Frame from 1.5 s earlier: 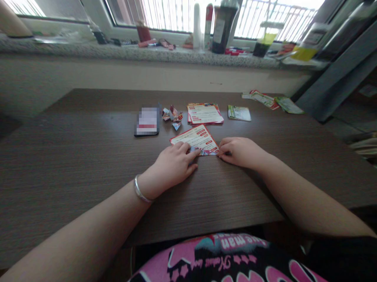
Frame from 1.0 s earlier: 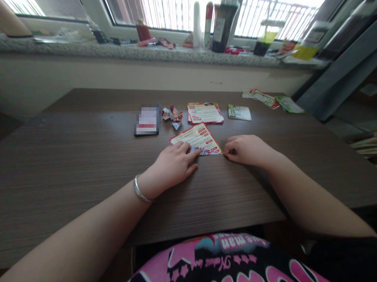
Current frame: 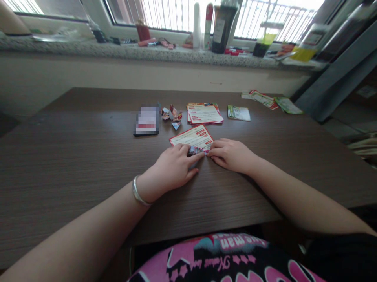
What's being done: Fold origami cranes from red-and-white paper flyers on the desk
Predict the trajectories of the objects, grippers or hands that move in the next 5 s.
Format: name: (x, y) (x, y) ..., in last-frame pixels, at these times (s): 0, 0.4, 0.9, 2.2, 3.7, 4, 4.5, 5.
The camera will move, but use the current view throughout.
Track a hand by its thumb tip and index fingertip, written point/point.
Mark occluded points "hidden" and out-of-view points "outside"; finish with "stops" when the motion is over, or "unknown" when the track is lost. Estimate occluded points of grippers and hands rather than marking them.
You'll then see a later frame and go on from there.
red-and-white square paper flyer: (197, 142) (197, 141) (197, 141) (198, 142) (198, 144) (198, 145) (200, 146) (201, 158)
left hand: (199, 169)/(204, 153) (201, 169)/(203, 154) (193, 165)/(198, 155) (179, 159)/(183, 160) (178, 162)/(181, 164) (175, 161)/(178, 165) (184, 157)/(184, 154) (187, 160)/(190, 158)
right hand: (212, 157)/(209, 157) (210, 156)/(210, 157) (211, 156)/(210, 157) (212, 158)/(211, 157) (221, 158)/(219, 159) (226, 157)/(223, 160) (227, 152)/(224, 153) (220, 151)/(213, 148)

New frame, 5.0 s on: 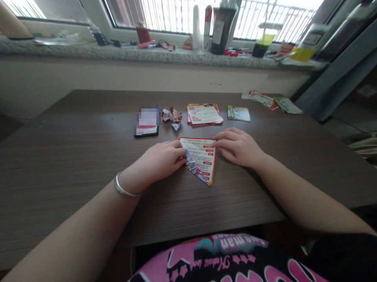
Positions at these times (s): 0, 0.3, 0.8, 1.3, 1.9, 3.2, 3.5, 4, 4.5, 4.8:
red-and-white square paper flyer: (201, 157) (201, 156) (200, 155) (202, 144) (204, 147) (211, 142) (210, 142) (212, 145) (215, 145) (216, 145)
left hand: (187, 160)/(190, 158) (191, 165)/(190, 155) (192, 164)/(193, 145) (195, 165)/(197, 157) (192, 162)/(194, 153) (193, 169)/(201, 148) (195, 168)/(202, 152) (194, 167)/(203, 149) (193, 170)/(205, 153) (195, 172)/(207, 155)
right hand: (220, 150)/(212, 147) (217, 154)/(209, 151) (213, 163)/(207, 159) (212, 159)/(208, 150) (211, 166)/(206, 161) (216, 145)/(226, 150) (216, 144)/(223, 147) (218, 144)/(222, 146) (221, 143)/(226, 149) (223, 140)/(225, 139)

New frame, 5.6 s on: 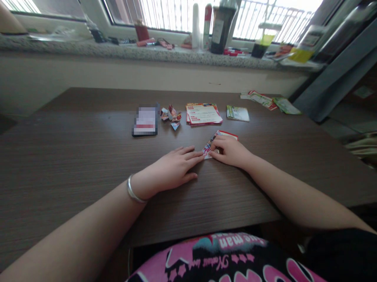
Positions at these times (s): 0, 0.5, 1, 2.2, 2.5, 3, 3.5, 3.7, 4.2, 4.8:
red-and-white square paper flyer: (214, 144) (212, 145) (212, 145) (212, 145) (211, 144) (211, 145) (211, 145) (211, 145) (212, 145) (208, 140)
left hand: (197, 175)/(206, 157) (197, 171)/(205, 158) (198, 171)/(202, 161) (198, 166)/(204, 159) (198, 165)/(203, 159) (197, 165)/(202, 160) (193, 165)/(199, 162) (191, 165)/(196, 164) (193, 163)/(200, 161) (197, 168)/(202, 157)
right hand: (209, 153)/(213, 154) (208, 151)/(213, 152) (207, 150)/(212, 151) (206, 152)/(211, 152) (205, 151)/(210, 152) (205, 151)/(210, 152) (206, 152)/(211, 152) (206, 152)/(211, 153) (207, 153)/(212, 154) (208, 153)/(205, 153)

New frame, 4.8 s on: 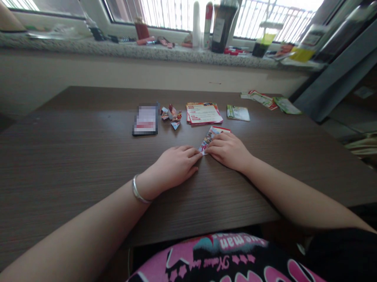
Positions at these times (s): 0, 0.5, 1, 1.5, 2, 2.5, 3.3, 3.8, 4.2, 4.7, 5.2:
red-and-white square paper flyer: (209, 139) (209, 137) (208, 137) (208, 139) (208, 139) (208, 139) (209, 140) (204, 141) (202, 155) stops
left hand: (198, 167)/(203, 157) (198, 168)/(203, 158) (199, 166)/(204, 155) (199, 167)/(202, 159) (198, 167)/(200, 161) (196, 164)/(199, 161) (194, 165)/(194, 166) (196, 161)/(198, 149) (197, 166)/(199, 144) stops
right hand: (209, 153)/(206, 152) (209, 154)/(205, 153) (208, 156)/(205, 155) (211, 152)/(213, 154) (220, 146)/(221, 147) (225, 143)/(227, 145) (222, 142)/(228, 141) (216, 146)/(213, 135) (214, 154)/(205, 147) (212, 155)/(202, 145) (214, 145)/(208, 131)

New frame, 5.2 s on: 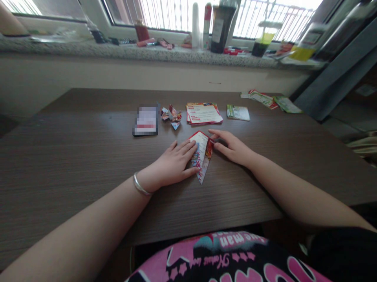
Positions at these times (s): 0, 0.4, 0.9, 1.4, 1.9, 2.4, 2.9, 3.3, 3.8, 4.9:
red-and-white square paper flyer: (201, 155) (203, 155) (202, 155) (201, 156) (200, 153) (200, 151) (200, 151) (200, 151) (201, 151) (200, 144)
left hand: (199, 170)/(198, 146) (197, 167)/(198, 147) (196, 164)/(195, 141) (193, 155)/(194, 132) (188, 145)/(191, 141) (192, 157)/(197, 153) (192, 161)/(193, 153) (187, 158)/(185, 154) (188, 156)/(193, 151) (182, 157)/(187, 151)
right hand: (214, 145)/(207, 131) (216, 144)/(211, 146) (213, 153)/(203, 151) (208, 162)/(199, 148) (211, 159)/(202, 147) (210, 158)/(202, 145) (211, 157)/(205, 150) (216, 154)/(212, 150) (215, 162)/(209, 152) (217, 152)/(211, 151)

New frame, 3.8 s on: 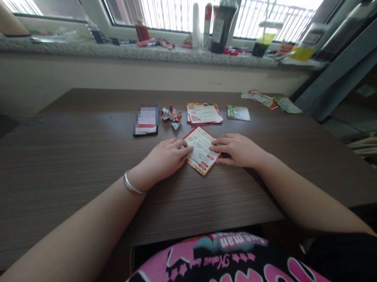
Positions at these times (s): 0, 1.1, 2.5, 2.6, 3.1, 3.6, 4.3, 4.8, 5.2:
red-and-white square paper flyer: (201, 150) (200, 143) (198, 140) (198, 141) (199, 142) (201, 142) (202, 142) (201, 141) (199, 144)
left hand: (188, 156)/(193, 151) (181, 156)/(187, 151) (192, 147)/(179, 139) (193, 148)/(179, 139) (185, 150)/(182, 144) (181, 151)/(185, 144) (182, 147)/(184, 147) (187, 152)/(190, 153) (191, 159)/(195, 158)
right hand: (216, 162)/(210, 151) (218, 152)/(212, 151) (204, 147)/(207, 131) (204, 148)/(208, 130) (215, 146)/(214, 136) (224, 145)/(217, 139) (222, 141)/(219, 141) (218, 152)/(214, 153) (215, 155)/(211, 157)

